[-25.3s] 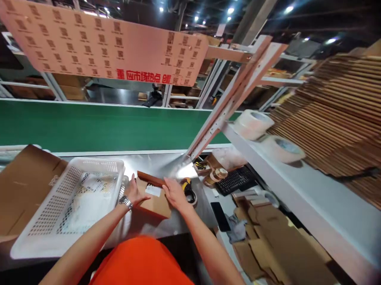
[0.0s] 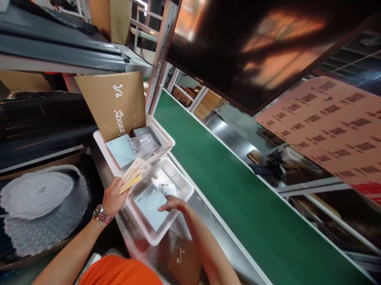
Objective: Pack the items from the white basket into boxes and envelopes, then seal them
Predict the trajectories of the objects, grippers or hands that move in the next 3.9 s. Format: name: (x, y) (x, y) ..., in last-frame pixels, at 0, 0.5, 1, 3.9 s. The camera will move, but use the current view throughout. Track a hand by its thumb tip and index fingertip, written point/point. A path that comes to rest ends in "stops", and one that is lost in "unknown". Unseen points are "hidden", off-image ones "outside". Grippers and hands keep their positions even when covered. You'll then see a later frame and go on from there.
light blue flat box: hidden (135, 220) (138, 224) outside
yellow packet with card: (134, 175) (131, 186) (131, 182) (136, 210)
left hand: (128, 184)/(125, 189) (125, 193)/(123, 197) (123, 187)/(119, 190) (125, 197)/(126, 197)

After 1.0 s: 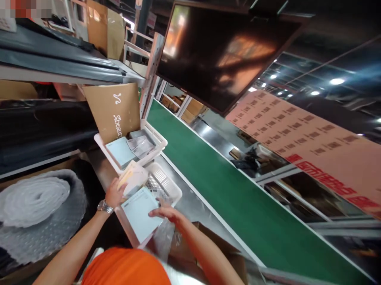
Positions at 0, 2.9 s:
light blue flat box: (142, 214) (227, 260)
yellow packet with card: (132, 178) (138, 204)
left hand: (126, 182)/(122, 186) (126, 194)/(127, 195)

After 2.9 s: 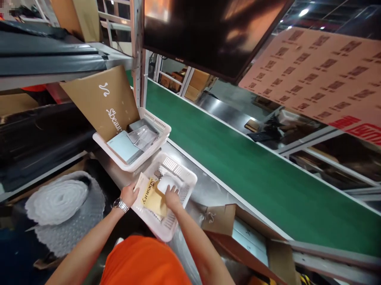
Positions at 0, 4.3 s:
yellow packet with card: (150, 196) (156, 205)
flat white packet: (167, 185) (194, 225)
left hand: (137, 188)/(138, 188) (154, 190)/(155, 191)
right hand: (165, 201)/(169, 186) (203, 228)/(203, 225)

